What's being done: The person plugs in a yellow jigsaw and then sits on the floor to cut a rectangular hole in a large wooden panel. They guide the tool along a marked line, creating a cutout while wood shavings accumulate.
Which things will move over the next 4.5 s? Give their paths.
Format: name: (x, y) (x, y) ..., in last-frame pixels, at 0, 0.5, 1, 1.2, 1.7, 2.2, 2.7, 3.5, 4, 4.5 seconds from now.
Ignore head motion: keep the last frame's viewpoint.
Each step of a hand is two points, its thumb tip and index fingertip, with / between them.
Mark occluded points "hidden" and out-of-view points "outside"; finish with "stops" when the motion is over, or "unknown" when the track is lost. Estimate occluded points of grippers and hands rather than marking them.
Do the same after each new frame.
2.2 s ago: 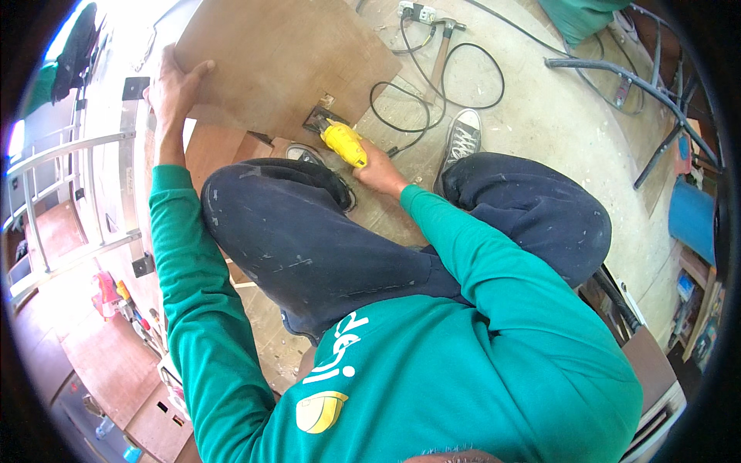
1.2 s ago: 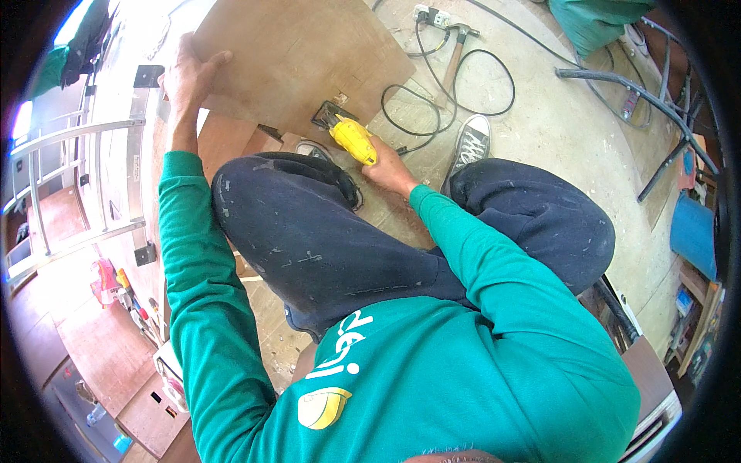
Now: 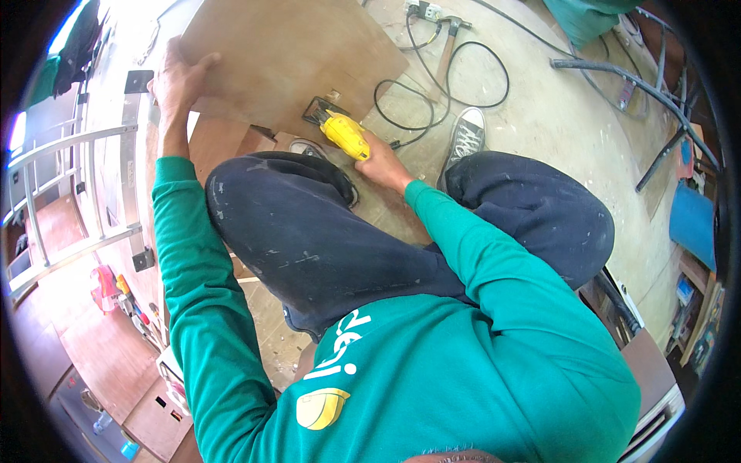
yellow jigsaw: (342, 132) (342, 134) (341, 132) (341, 132) (343, 133) (342, 131) (429, 128) (453, 104) (415, 128) (419, 118)
large plywood panel: (287, 60) (286, 62) (287, 60) (288, 59) (289, 57) (286, 61) (290, 56) (247, 86) (279, 99) (292, 89)
left hand: (215, 56)/(183, 41) (213, 57)/(183, 41) (214, 57)/(183, 41) (215, 56)/(184, 41) (216, 57)/(185, 42) (214, 58)/(183, 44) (236, 9)/outside (159, 148)/(152, 152) (221, 183)/(220, 186) (256, 108)/(231, 86)
right hand: (358, 160)/(357, 137) (359, 161)/(358, 140) (357, 159)/(357, 139) (358, 159)/(358, 140) (359, 159)/(358, 138) (361, 160)/(356, 135) (431, 166)/(433, 146) (459, 135)/(456, 110) (423, 158)/(420, 140) (420, 144)/(424, 130)

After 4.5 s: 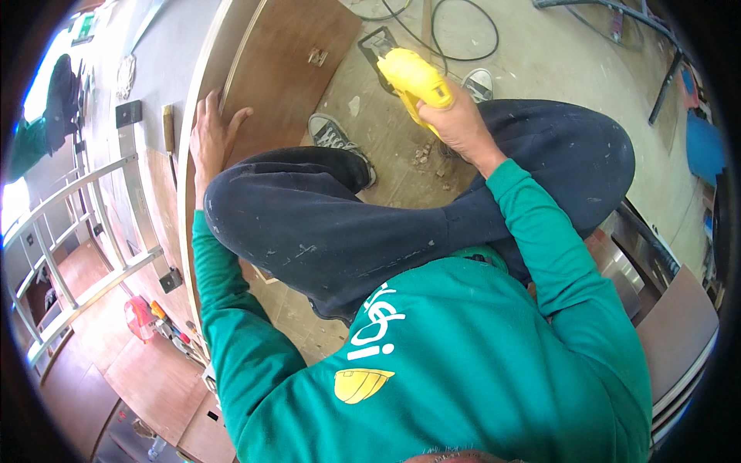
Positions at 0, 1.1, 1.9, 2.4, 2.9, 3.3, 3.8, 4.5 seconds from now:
yellow jigsaw: (410, 79) (380, 89) (345, 86) (334, 79) (336, 74) (355, 58) (336, 69) (332, 63)
large plywood panel: (278, 81) (250, 73) (243, 73) (247, 80) (245, 79) (239, 69) (233, 69) (233, 71)
left hand: (246, 107)/(217, 93) (179, 47)/(164, 59) (167, 38)/(167, 65) (168, 46)/(167, 70) (172, 43)/(167, 69) (172, 36)/(169, 65) (175, 36)/(171, 69) (169, 34)/(168, 65)
right hand: (417, 105)/(418, 90) (406, 134)/(409, 111) (368, 126)/(372, 106) (356, 111)/(361, 93) (357, 97)/(362, 82) (380, 89)/(379, 70) (360, 94)/(363, 79) (358, 86)/(359, 70)

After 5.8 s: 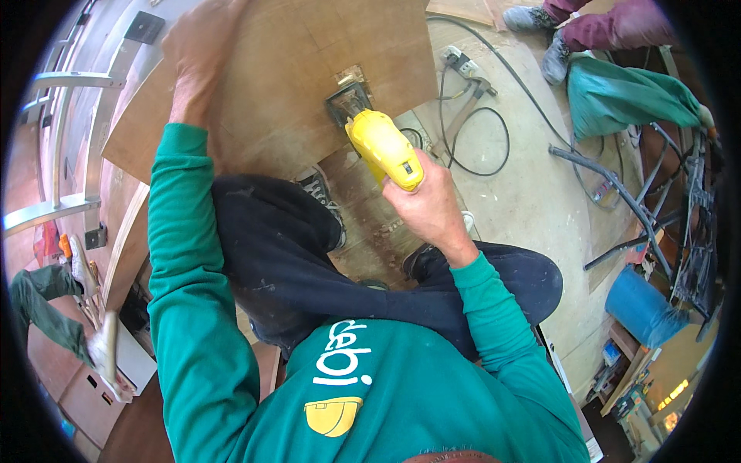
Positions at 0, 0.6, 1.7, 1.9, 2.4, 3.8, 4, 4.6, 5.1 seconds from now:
yellow jigsaw: (379, 142) (376, 142) (374, 142) (374, 142) (373, 141) (371, 137) (370, 136) (368, 135) (365, 132)
large plywood panel: (295, 81) (294, 83) (287, 73) (284, 74) (281, 75) (288, 72) (287, 72) (288, 69) (293, 67)
right hand: (389, 179)/(396, 167) (385, 179)/(393, 168) (383, 180)/(393, 169) (383, 179)/(392, 168) (382, 179)/(390, 165) (378, 176)/(387, 158) (378, 175)/(386, 157) stops

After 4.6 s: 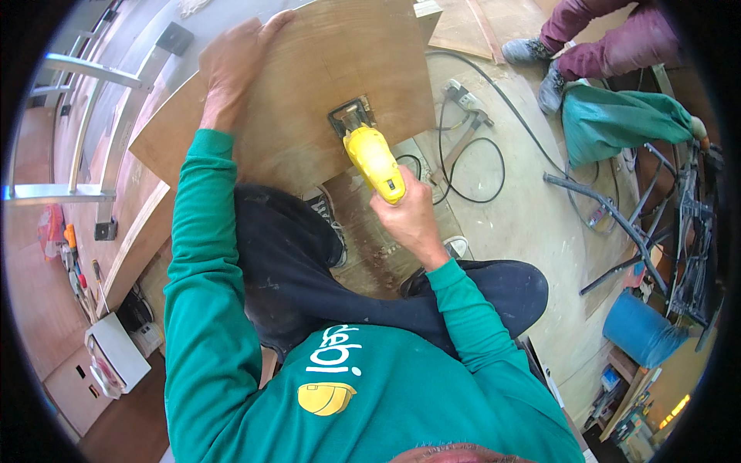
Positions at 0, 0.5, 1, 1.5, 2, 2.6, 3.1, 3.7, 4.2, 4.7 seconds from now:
yellow jigsaw: (370, 157) (368, 154) (368, 154) (367, 153) (366, 151) (365, 150) (364, 147) stops
large plywood panel: (303, 95) (308, 94) (308, 93) (307, 93) (310, 90) (315, 88) stops
right hand: (376, 192)/(385, 180) (374, 191)/(385, 180) (374, 190)/(383, 176) (373, 188)/(382, 174) (371, 187)/(382, 174) (367, 188)/(382, 177) (366, 185)/(380, 175) stops

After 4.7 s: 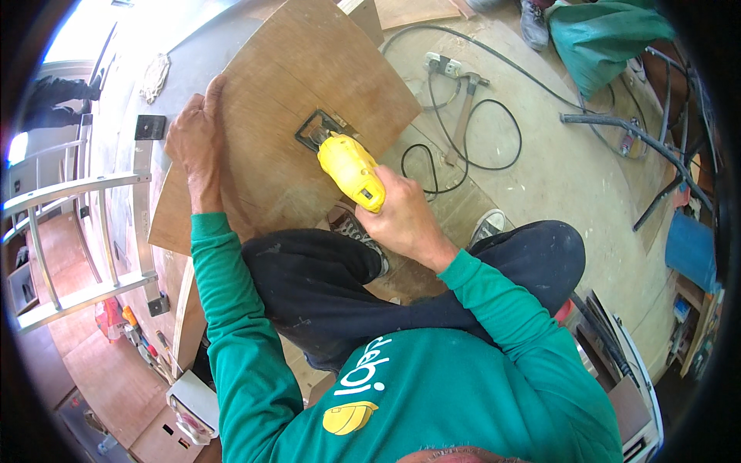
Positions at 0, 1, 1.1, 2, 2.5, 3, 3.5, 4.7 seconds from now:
yellow jigsaw: (346, 166) (345, 166) (344, 166) (351, 169) (367, 179) (414, 183) (415, 179) (422, 214)
large plywood panel: (287, 122) (286, 125) (285, 125) (283, 123) (277, 129) (277, 144) (277, 146) (292, 164)
left hand: (222, 80)/(210, 115) (221, 83)/(211, 112) (221, 83)/(210, 112) (225, 81)/(210, 108) (225, 78)/(213, 110) (231, 76)/(217, 103) (224, 71)/(211, 99) (320, 74)/(287, 68)
right hand: (361, 204)/(374, 187) (359, 203)/(372, 185) (359, 203)/(372, 185) (367, 207)/(377, 192) (384, 213)/(391, 198) (430, 220)/(432, 203) (429, 210)/(430, 193) (434, 238)/(433, 220)

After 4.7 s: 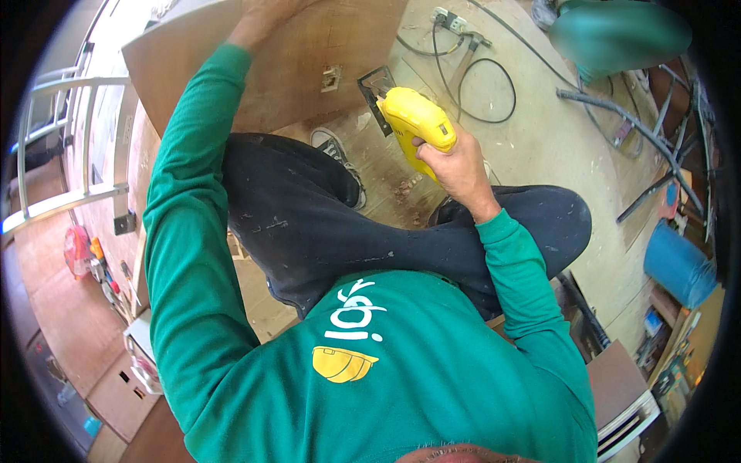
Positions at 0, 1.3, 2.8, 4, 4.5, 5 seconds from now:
yellow jigsaw: (412, 122) (425, 121) (367, 100) (367, 101) stops
large plywood panel: (289, 67) (278, 53) (286, 64) (283, 59) stops
right hand: (423, 146)/(423, 131) (437, 152)/(434, 131) (378, 133)/(384, 119) (379, 134)/(385, 120) (377, 129)/(383, 115) (375, 129)/(380, 113)

